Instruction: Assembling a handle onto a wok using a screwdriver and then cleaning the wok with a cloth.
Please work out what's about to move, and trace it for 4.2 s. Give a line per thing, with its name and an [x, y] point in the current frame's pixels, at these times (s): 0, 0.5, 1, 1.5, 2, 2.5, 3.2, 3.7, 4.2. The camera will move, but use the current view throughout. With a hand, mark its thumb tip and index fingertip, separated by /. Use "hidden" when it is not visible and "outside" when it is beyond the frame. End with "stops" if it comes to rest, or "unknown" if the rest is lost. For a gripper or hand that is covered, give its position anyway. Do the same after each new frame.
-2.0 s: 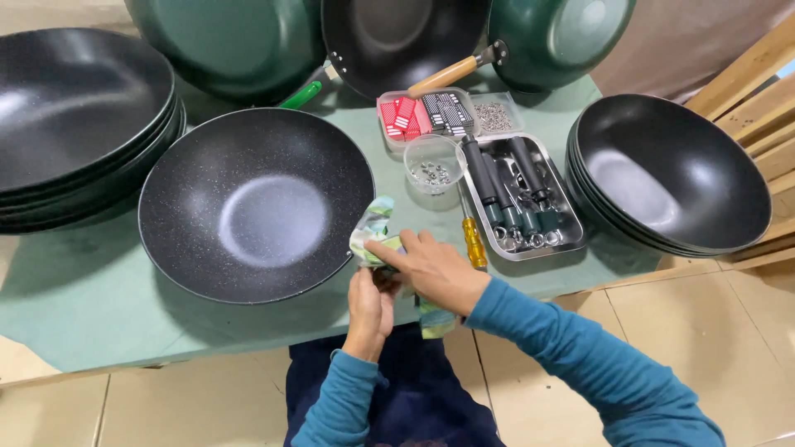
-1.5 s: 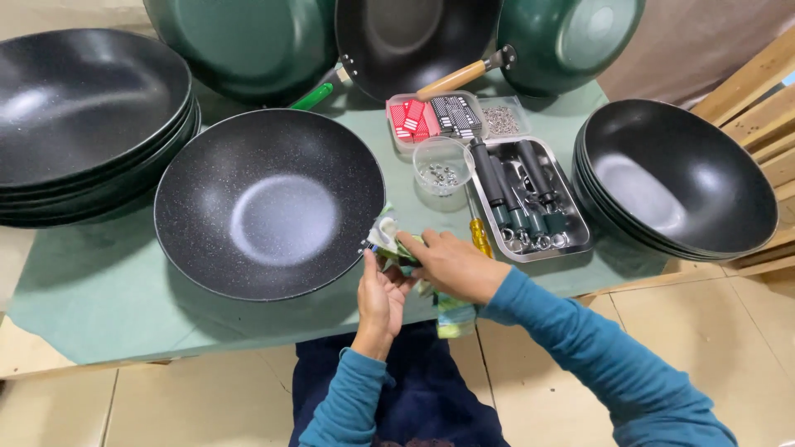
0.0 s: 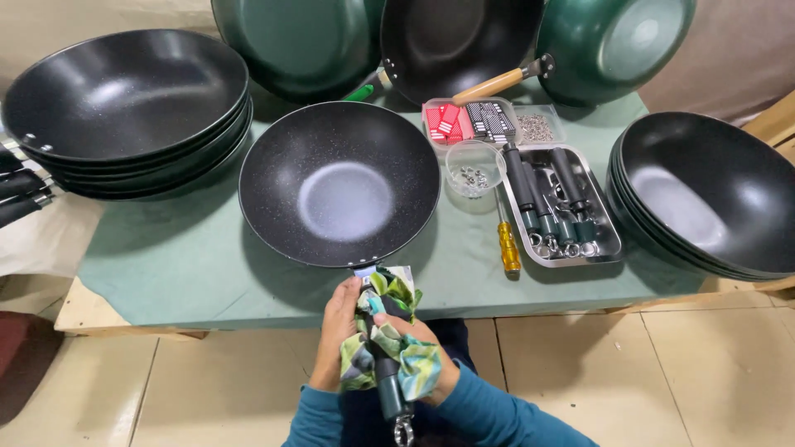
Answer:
black speckled wok with black and green handle: [339, 185] [355, 185] [363, 198] [361, 197] [357, 198] [362, 200] stops
green patterned cloth: [389, 333] [385, 340] [369, 228] [374, 204] [383, 190] [361, 180] [389, 211] [368, 237] [371, 237]
left hand: [353, 283]/[367, 283] [291, 286]/[315, 273] [253, 278]/[259, 260] [228, 245]/[239, 226] [233, 243]/[248, 224] [243, 245]/[251, 228] [241, 246]/[249, 230] [245, 247]/[256, 239] [248, 243]/[260, 243]
right hand: [383, 320]/[371, 318] [376, 341]/[366, 323] [375, 263]/[362, 230] [366, 229]/[376, 198] [415, 174]/[398, 188] [326, 193]/[332, 158] [392, 210]/[360, 210] [333, 273]/[320, 252] [330, 272]/[328, 247]

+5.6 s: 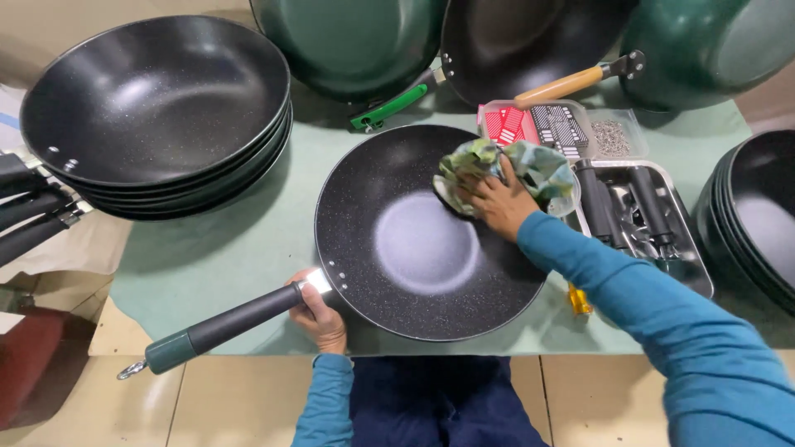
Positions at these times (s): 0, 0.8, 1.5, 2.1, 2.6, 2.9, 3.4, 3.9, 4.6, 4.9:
black speckled wok with black and green handle: [432, 232] [436, 228] [432, 229] [434, 227] [435, 232] [443, 247] [443, 249] [440, 247] stops
green patterned cloth: [499, 174] [322, 190] [474, 205] [379, 197] [430, 277] [381, 304] [438, 293] [383, 240] [384, 270] [395, 259]
right hand: [471, 212]/[454, 186] [302, 247]/[315, 228] [452, 237]/[445, 206] [349, 212]/[349, 176] [403, 308]/[382, 280] [354, 316]/[351, 286] [409, 325]/[389, 300] [358, 262]/[337, 223] [379, 287]/[336, 272] [380, 280]/[344, 252]

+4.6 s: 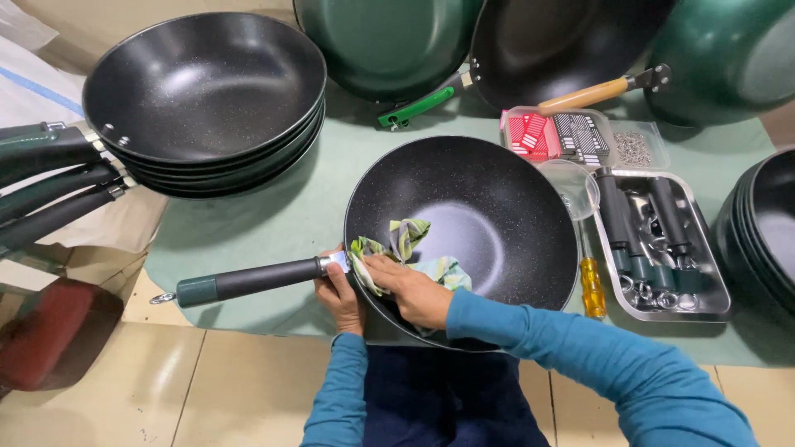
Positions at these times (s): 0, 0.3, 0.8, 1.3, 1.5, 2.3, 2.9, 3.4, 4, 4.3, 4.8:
green patterned cloth: [405, 263] [415, 255] [419, 242] [458, 270] [451, 236] [492, 234] [493, 259] [440, 248] [453, 220] [423, 266] [396, 237]
right hand: [399, 279]/[359, 261] [398, 274]/[366, 244] [404, 264]/[375, 230] [419, 298]/[408, 274] [410, 249]/[410, 222] [449, 254]/[447, 217] [459, 296]/[446, 256] [404, 280]/[394, 242] [408, 239]/[411, 199] [389, 293]/[378, 259] [369, 251]/[356, 222]

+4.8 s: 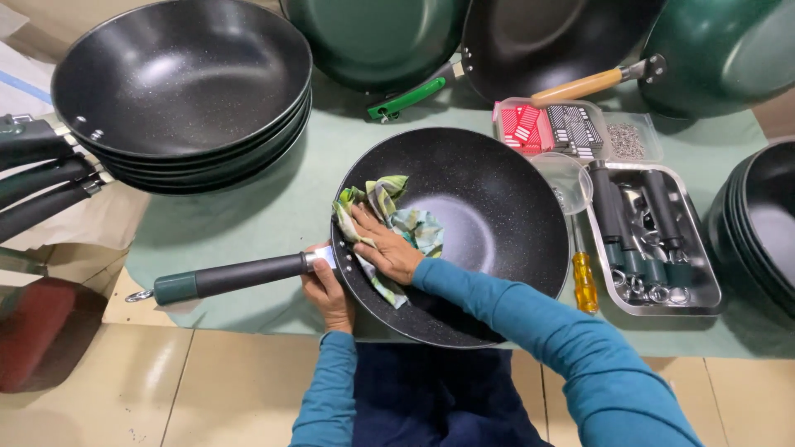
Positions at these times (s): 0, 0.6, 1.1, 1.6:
green patterned cloth: [385, 232] [405, 145] [520, 165] [493, 193]
right hand: [358, 247]/[344, 218] [361, 160]/[355, 137] [498, 181]/[475, 157] [460, 218]/[453, 183]

